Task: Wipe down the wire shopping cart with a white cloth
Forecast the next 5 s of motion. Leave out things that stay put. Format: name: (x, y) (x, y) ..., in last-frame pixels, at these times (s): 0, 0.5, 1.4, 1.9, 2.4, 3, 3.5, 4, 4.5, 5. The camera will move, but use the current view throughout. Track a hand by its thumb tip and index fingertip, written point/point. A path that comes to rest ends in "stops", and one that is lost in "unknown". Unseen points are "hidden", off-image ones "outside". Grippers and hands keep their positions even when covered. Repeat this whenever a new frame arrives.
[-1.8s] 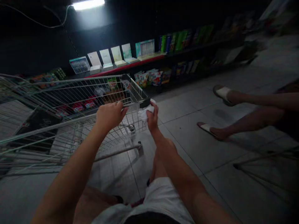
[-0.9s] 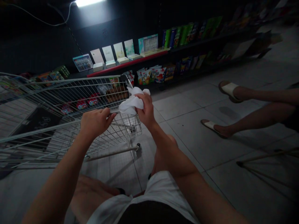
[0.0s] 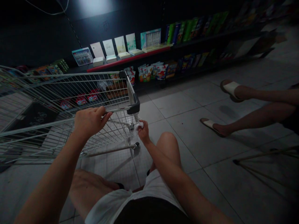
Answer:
wire shopping cart: (63, 117) (61, 116) (57, 120) (58, 118) stops
white cloth: (137, 127) (140, 130) (134, 104) (138, 114) (135, 134) (127, 120) (123, 100) (123, 105) (123, 92) (128, 131)
left hand: (111, 113)/(101, 116) (109, 114)/(100, 116) (106, 117)/(96, 120) (116, 109)/(109, 109) (131, 111)/(121, 112) (124, 115)/(114, 117) (122, 120)/(112, 119) (120, 121)/(111, 122) (120, 125)/(111, 127) (120, 128)/(111, 129)
right hand: (139, 126)/(139, 123) (139, 133)/(139, 130) (136, 105)/(136, 101) (139, 117)/(136, 111) (133, 129)/(134, 128) (126, 122)/(126, 115) (121, 104)/(122, 97) (121, 108)/(121, 101) (122, 95)/(121, 92) (126, 133)/(126, 127)

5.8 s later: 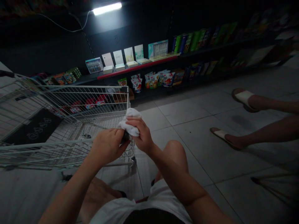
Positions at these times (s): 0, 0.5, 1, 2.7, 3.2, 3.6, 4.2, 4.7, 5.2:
wire shopping cart: (68, 124) (60, 127) (59, 128) (56, 129) (57, 129) (56, 128) (61, 126) (56, 129) (61, 130)
white cloth: (131, 122) (123, 128) (129, 148) hidden (119, 144) (127, 155) (135, 119) (129, 108) (122, 131)
left hand: (128, 140)/(122, 138) (110, 141)/(101, 142) (113, 138)/(103, 139) (127, 126)/(115, 126) (125, 125)/(115, 126) (124, 126)/(116, 126) (120, 124)/(113, 130) (110, 147)/(101, 150) (93, 163)/(89, 162)
right hand: (129, 131)/(125, 123) (120, 135)/(114, 131) (123, 157)/(120, 157) unknown

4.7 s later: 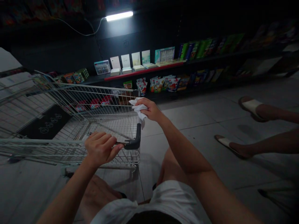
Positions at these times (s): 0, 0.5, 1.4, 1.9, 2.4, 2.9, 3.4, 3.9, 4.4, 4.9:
wire shopping cart: (75, 121) (80, 123) (83, 120) (88, 117) (99, 110) (105, 107) (104, 109) (101, 109) stops
white cloth: (139, 108) (134, 129) (119, 134) (136, 116) (139, 114) (146, 127) (142, 121) (145, 130) (138, 138) (138, 129)
left hand: (123, 143)/(113, 146) (108, 156)/(102, 156) (77, 146)/(75, 154) (97, 142)/(94, 145) (112, 129)/(101, 136) (116, 127)/(104, 133) (116, 127)/(105, 134) (116, 128)/(106, 134) (116, 126)/(107, 133) (117, 126)/(108, 132)
right hand: (141, 110)/(135, 107) (136, 127)/(129, 126) (120, 136)/(115, 134) (139, 114)/(134, 111) (127, 121)/(141, 107) (142, 130)/(143, 124) (142, 125)/(145, 116) (143, 134)/(148, 126) (140, 140)/(138, 133) (134, 134)/(138, 124)

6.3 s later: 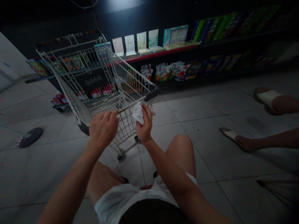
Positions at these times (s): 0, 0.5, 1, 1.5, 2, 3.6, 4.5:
white cloth: (139, 113) (131, 114) (127, 108) (134, 110) (136, 116) (123, 140) (124, 135)
left hand: (118, 118)/(116, 112) (103, 129)/(100, 121) (99, 124)/(98, 124) (102, 123)/(101, 123) (102, 123)/(101, 123) unknown
right hand: (137, 121)/(140, 109) (133, 123)/(132, 111) (129, 119)/(123, 108) (134, 120)/(129, 109) (134, 125)/(129, 116) (123, 146)/(119, 142) (127, 139)/(123, 132)

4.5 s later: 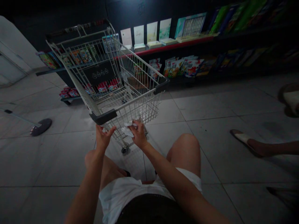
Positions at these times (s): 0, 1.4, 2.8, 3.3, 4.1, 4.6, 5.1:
wire shopping cart: (111, 89) (113, 85) (119, 84) (118, 84) (117, 84) (116, 85) (113, 85)
white cloth: (128, 129) (148, 118) (154, 109) (155, 120) (147, 122) (155, 113) (154, 122)
left hand: (115, 127)/(104, 122) (122, 131)/(117, 130) (160, 98)/(154, 86) (158, 99)/(153, 86) (157, 101)/(151, 88) (156, 106)/(148, 92) (152, 107)/(145, 97)
right hand: (132, 133)/(127, 126) (149, 123)/(147, 115) (152, 113)/(157, 104) (157, 121)/(158, 114) (149, 125)/(148, 118) (153, 112)/(151, 113) (154, 123)/(153, 121)

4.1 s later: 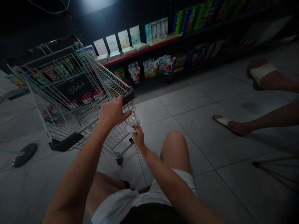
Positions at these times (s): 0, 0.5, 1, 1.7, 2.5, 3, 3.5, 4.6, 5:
wire shopping cart: (84, 103) (82, 104) (79, 105) (68, 110) (67, 111) (61, 114) (51, 119) (59, 118) (55, 119)
white cloth: (133, 128) (137, 118) (138, 127) (138, 124) (128, 124) (110, 131) (93, 130) (101, 144) (96, 138)
left hand: (130, 110)/(122, 98) (128, 115)/(120, 103) (125, 118)/(118, 109) (110, 128)/(103, 123) (122, 116)/(112, 121) (102, 135)/(97, 144) (86, 150)/(86, 157) (90, 125)/(86, 131) (100, 131)/(85, 121)
right hand: (135, 131)/(133, 125) (136, 118)/(134, 119) (138, 128)/(137, 126) (135, 126)/(135, 123) (127, 128)/(125, 124) (111, 137)/(106, 129) (96, 138)/(88, 130) (102, 145)/(97, 139) (99, 142)/(93, 137)

